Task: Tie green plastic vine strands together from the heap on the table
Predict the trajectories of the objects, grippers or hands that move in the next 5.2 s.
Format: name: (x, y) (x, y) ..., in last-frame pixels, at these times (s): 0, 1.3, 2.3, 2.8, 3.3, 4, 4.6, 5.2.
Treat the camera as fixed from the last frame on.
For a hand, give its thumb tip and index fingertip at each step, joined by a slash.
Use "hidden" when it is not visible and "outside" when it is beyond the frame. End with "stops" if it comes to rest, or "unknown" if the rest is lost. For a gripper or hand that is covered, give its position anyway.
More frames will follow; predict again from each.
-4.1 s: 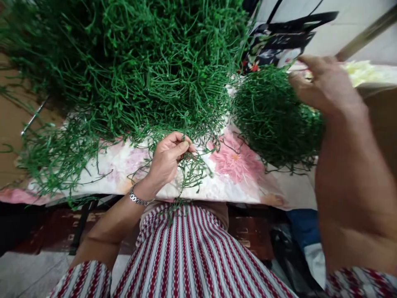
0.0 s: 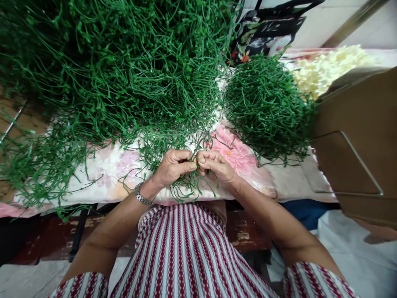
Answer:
left hand: (199, 164)/(189, 170) (189, 168)/(186, 168) (198, 174)/(191, 176) (191, 173)/(180, 176) (190, 173)/(187, 181) (193, 170)/(182, 177) (193, 180)/(184, 182) (192, 178)/(184, 180)
right hand: (199, 159)/(204, 167) (199, 167)/(198, 168) (200, 174)/(199, 175) (192, 170)/(199, 178) (189, 170)/(195, 176) (196, 171)/(198, 172) (197, 181)/(204, 185) (197, 177)/(202, 182)

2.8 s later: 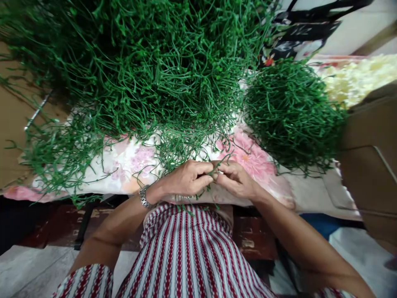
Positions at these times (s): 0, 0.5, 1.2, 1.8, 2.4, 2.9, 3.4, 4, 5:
green plastic vine strands: (208, 177) (206, 185) (210, 177) (215, 185) (211, 185) (212, 187) (210, 194) (210, 182) (208, 186)
left hand: (211, 177)/(200, 179) (212, 176)/(206, 184) (213, 174)/(201, 179) (212, 184)/(204, 186) (211, 182)/(204, 183) (219, 186)/(208, 191) (221, 188)/(202, 190) (223, 170)/(205, 178) (218, 163)/(209, 175)
right hand: (213, 174)/(219, 182) (210, 173)/(214, 180) (218, 175)/(218, 176) (219, 186)/(223, 190) (219, 182)/(221, 187) (216, 184)/(223, 191) (231, 194)/(233, 202) (222, 170)/(215, 173) (211, 179)/(213, 176)

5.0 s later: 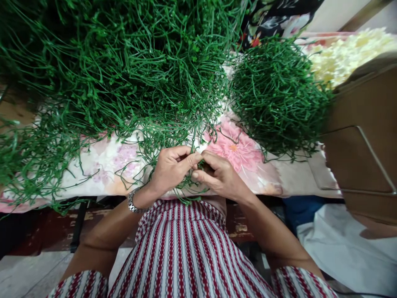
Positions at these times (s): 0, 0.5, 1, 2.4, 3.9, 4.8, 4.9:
green plastic vine strands: (191, 180) (187, 197) (194, 183) (204, 170) (194, 179) (190, 194) (190, 194)
left hand: (201, 155)/(192, 168) (198, 155)/(188, 169) (208, 150)/(204, 163) (201, 164)/(201, 153) (193, 179)/(197, 182) (195, 185)/(191, 195) (195, 181)/(194, 186)
right hand: (194, 172)/(197, 169) (199, 183)/(193, 188) (355, 57)/(336, 69) (213, 161)/(215, 164) (198, 182)/(195, 179) (205, 187)/(206, 194) (206, 179)/(201, 181)

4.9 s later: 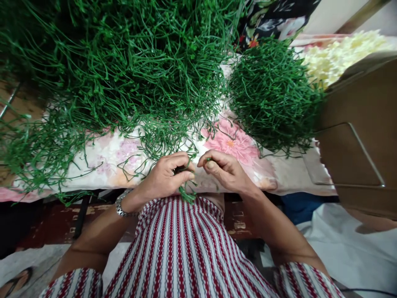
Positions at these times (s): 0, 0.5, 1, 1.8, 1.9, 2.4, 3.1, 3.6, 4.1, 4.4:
green plastic vine strands: (187, 182) (192, 174) (195, 175) (188, 189) (184, 189) (193, 173) (193, 172) (198, 175) (198, 187) (194, 183)
left hand: (193, 171)/(192, 175) (193, 168)/(203, 164) (193, 169)/(194, 161) (191, 183)/(176, 191) (190, 182)/(177, 191) (188, 171)/(198, 171) (187, 173)/(195, 172) (187, 174)/(190, 180) (190, 185)/(180, 195) (187, 179)/(186, 190)
right hand: (202, 168)/(198, 171) (189, 172)/(191, 169) (194, 169)/(194, 167) (199, 187)/(208, 194) (201, 192)/(208, 198) (200, 164)/(197, 168) (194, 176)/(194, 178) (195, 177)/(200, 178) (198, 194)/(205, 195) (205, 188)/(207, 190)

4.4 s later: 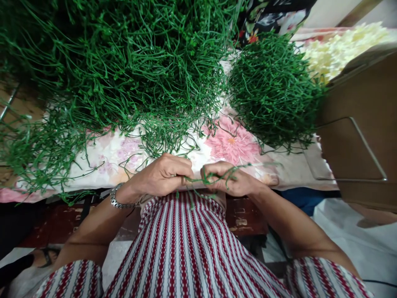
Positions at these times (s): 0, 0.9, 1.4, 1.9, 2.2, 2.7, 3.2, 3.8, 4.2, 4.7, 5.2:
green plastic vine strands: (196, 181) (194, 168) (190, 166) (196, 167) (202, 173) (193, 172) (202, 154) (201, 155) (195, 155) (194, 160) (188, 167)
small green vine bundle: hidden (206, 164) (201, 169) (203, 171) (207, 181) (211, 180) (266, 150) (221, 159) (218, 158) (205, 165) (203, 167)
left hand: (190, 177)/(189, 188) (195, 170)/(198, 167) (189, 161)/(185, 168) (197, 169)/(187, 176) (205, 177)/(191, 186) (199, 163)/(192, 176) (204, 151)/(206, 145) (202, 153)/(202, 151) (195, 154)/(194, 155) (199, 159)/(191, 164) (190, 157)/(183, 158)
right hand: (207, 186)/(209, 188) (194, 167)/(198, 171) (193, 169)/(194, 170) (199, 174)/(202, 178) (201, 188)/(215, 188) (211, 198)/(198, 190) (259, 150)/(241, 157) (214, 157)/(210, 158) (201, 164)/(202, 157) (193, 169)/(197, 171) (192, 170)/(194, 174)

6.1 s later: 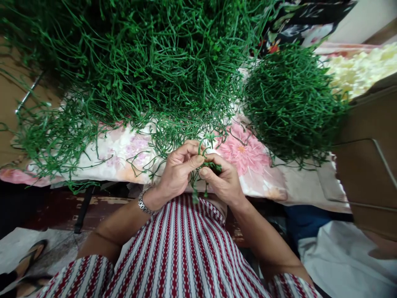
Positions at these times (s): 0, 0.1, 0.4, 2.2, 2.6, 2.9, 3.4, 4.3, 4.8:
green plastic vine strands: (198, 167) (199, 167) (199, 164) (202, 163) (208, 169) (206, 160) (203, 153) (203, 165) (204, 164)
small green vine bundle: (213, 166) (214, 166) (215, 168) hidden outside hidden hidden hidden hidden
left hand: (207, 157)/(200, 158) (207, 158)/(201, 158) (207, 157)/(200, 159) (199, 155)/(192, 159) (205, 159)/(197, 164) (205, 155)/(199, 159) (205, 148)/(202, 146) (196, 162)/(203, 165) (198, 166)/(201, 163)

